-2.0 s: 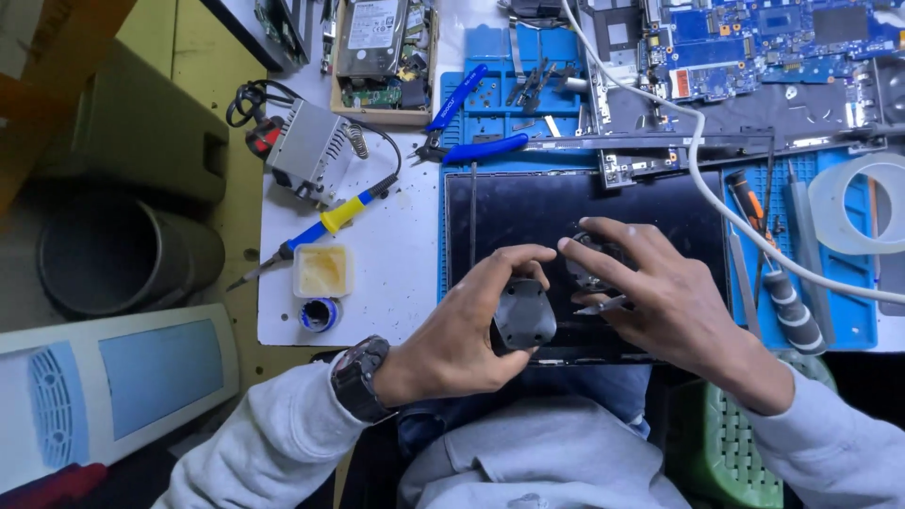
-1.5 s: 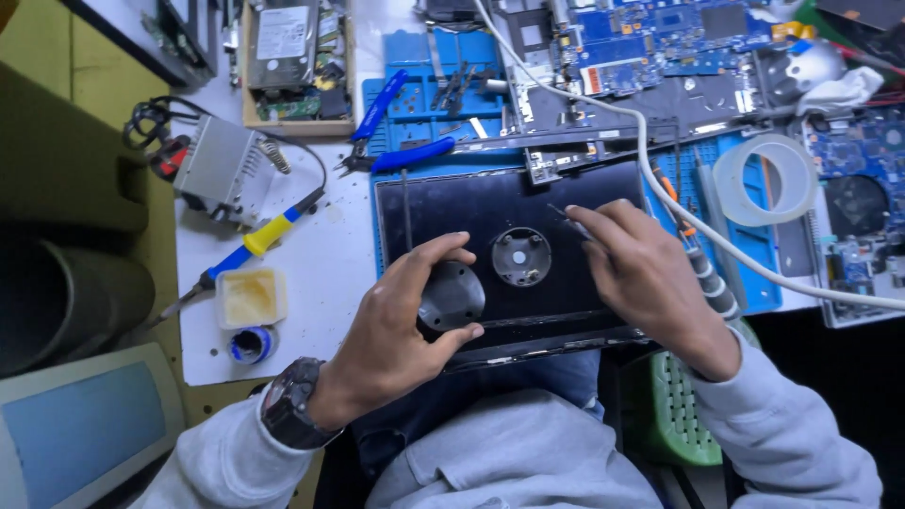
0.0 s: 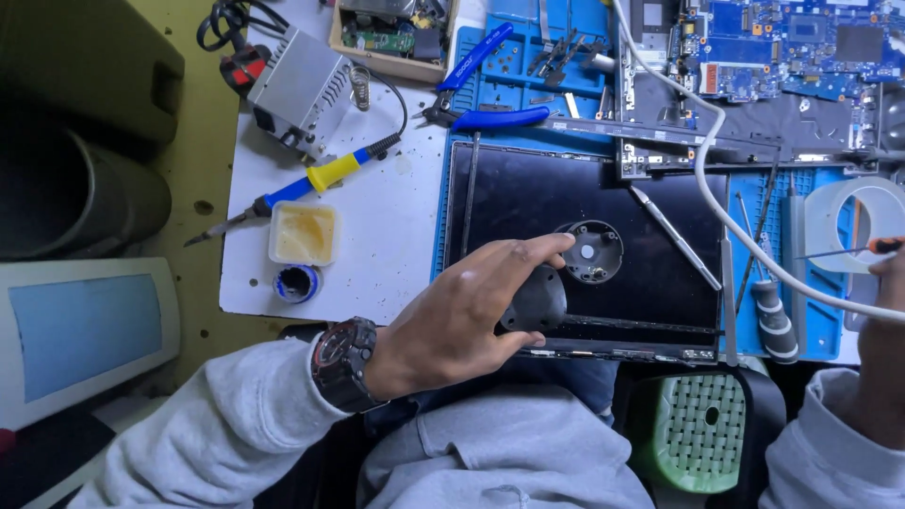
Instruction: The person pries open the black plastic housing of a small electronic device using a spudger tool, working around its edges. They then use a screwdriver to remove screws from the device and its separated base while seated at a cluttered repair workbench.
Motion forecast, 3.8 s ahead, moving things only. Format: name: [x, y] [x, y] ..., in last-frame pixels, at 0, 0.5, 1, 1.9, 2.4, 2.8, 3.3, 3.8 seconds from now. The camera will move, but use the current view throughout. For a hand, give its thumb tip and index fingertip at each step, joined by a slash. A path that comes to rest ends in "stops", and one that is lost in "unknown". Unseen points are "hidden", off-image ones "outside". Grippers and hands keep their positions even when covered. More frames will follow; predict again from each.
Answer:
black plastic device housing: [534, 300] [544, 287] [538, 262] [527, 272] [528, 277] [552, 299] [550, 281] [538, 282]
orange and black screwdriver: hidden [738, 465] [706, 439] [642, 387] [654, 336] [670, 356] [721, 340] [712, 338]
left hand: [543, 349]/[569, 238] [555, 339]/[565, 244] [547, 288]/[548, 224] [555, 327]/[547, 222] [577, 324]/[552, 249] [558, 281]/[558, 271] [552, 246]/[558, 253] [544, 249]/[552, 254]

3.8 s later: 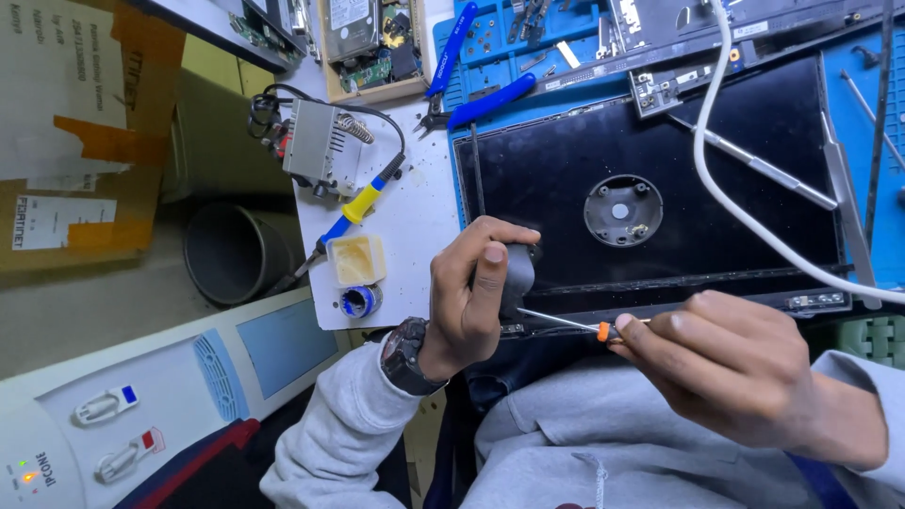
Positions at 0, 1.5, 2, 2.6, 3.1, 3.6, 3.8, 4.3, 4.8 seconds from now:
black plastic device housing: [512, 277] [517, 285] [521, 291] [519, 291] [523, 292] [527, 288] [505, 269] stops
orange and black screwdriver: [608, 332] [630, 328] [635, 327] [639, 327] [639, 326] [642, 315] [650, 292] [642, 313] [636, 297]
left hand: [495, 248]/[536, 241] [510, 274]/[545, 250] [516, 282]/[549, 252] [516, 286]/[548, 252] [519, 288]/[551, 251] [524, 283]/[550, 243] [506, 268]/[527, 228] [508, 257]/[540, 232] [503, 259]/[534, 227]
right hand: [616, 340]/[621, 326] [621, 353]/[619, 315] [631, 347]/[618, 299] [636, 344]/[621, 297] [642, 338]/[620, 300] [640, 328]/[627, 309] [656, 309]/[643, 293] [658, 327]/[629, 304] [653, 314]/[628, 295]

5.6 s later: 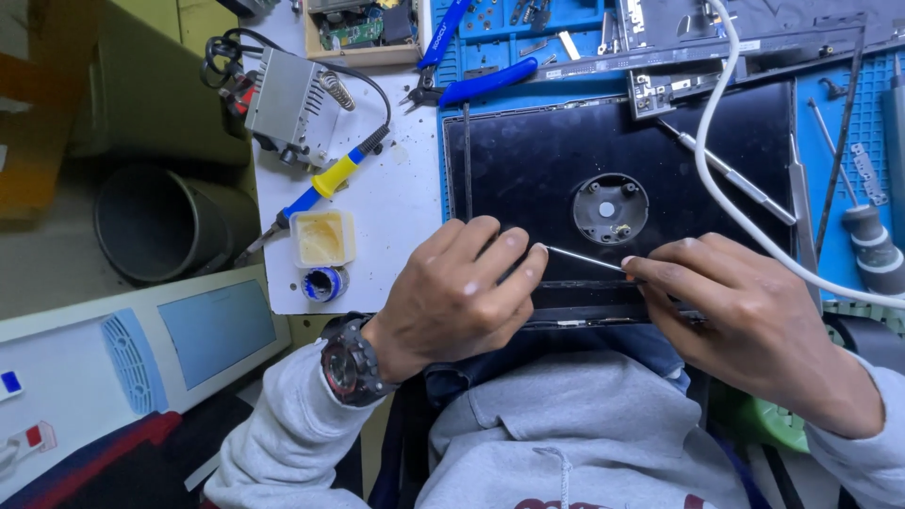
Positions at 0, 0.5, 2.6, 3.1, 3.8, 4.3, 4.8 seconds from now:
black plastic device housing: hidden hidden [499, 224] [504, 217] [524, 210] [506, 232] [501, 255]
orange and black screwdriver: [626, 270] [632, 270] hidden hidden [594, 375] [606, 331] [609, 322]
left hand: [525, 268]/[538, 251] [533, 259]/[533, 248] [465, 166]/[521, 204] [467, 163]/[520, 198] [496, 164]/[548, 207] [528, 224]/[528, 206] [521, 240]/[532, 228]

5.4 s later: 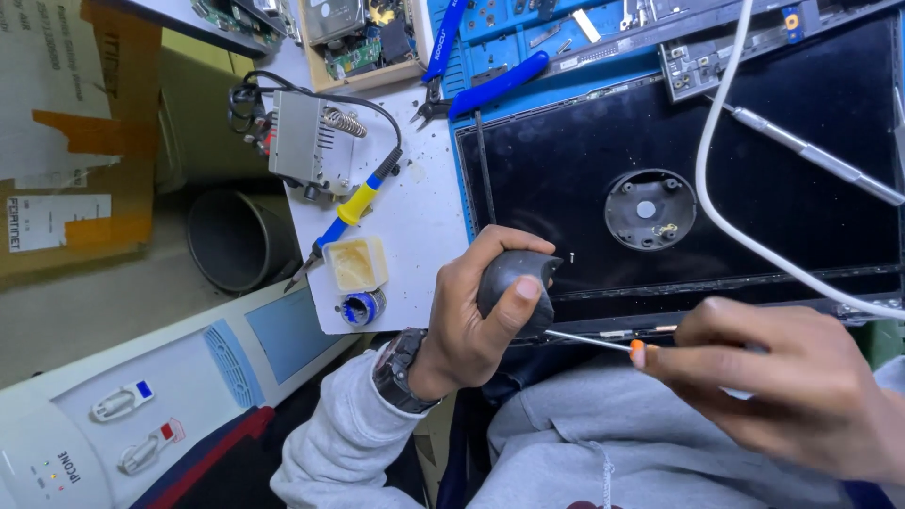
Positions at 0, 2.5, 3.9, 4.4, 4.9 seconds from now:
black plastic device housing: [518, 293] [551, 262] [511, 311] [540, 285] [528, 281]
orange and black screwdriver: [639, 351] [601, 422] [635, 364] [673, 349] [680, 359]
left hand: [533, 282]/[550, 254] [523, 220]/[563, 239] [485, 294]/[532, 267] [521, 261]/[561, 238] [511, 258]/[545, 233]
right hand: [662, 372]/[639, 362] [669, 500]/[617, 428] [639, 372]/[647, 363] [677, 356]/[682, 348] [680, 375]/[661, 351]

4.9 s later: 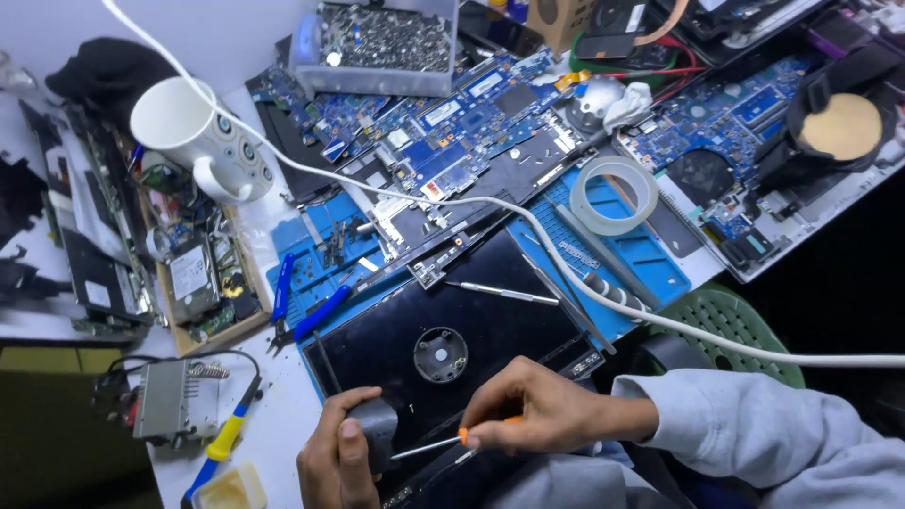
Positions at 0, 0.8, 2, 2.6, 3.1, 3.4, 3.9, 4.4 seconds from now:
black plastic device housing: [371, 433] [375, 431] [364, 437] [358, 444] [334, 438] [348, 434] [355, 435] [334, 426]
orange and black screwdriver: [468, 437] [468, 421] [471, 423] [477, 424] [481, 405] [474, 418] [473, 420] [474, 403]
left hand: [345, 416]/[379, 395] [352, 422]/[383, 396] [340, 433]/[376, 399] [334, 439]/[370, 402] [309, 443]/[343, 396] [325, 432]/[354, 392] [337, 431]/[364, 393] [317, 423]/[337, 387]
right hand: [465, 445]/[462, 439] [468, 433]/[470, 423] [485, 440]/[450, 406] [489, 432]/[467, 415] [494, 418]/[477, 401] [487, 435]/[468, 412] [484, 436]/[463, 415] [482, 422]/[463, 396]

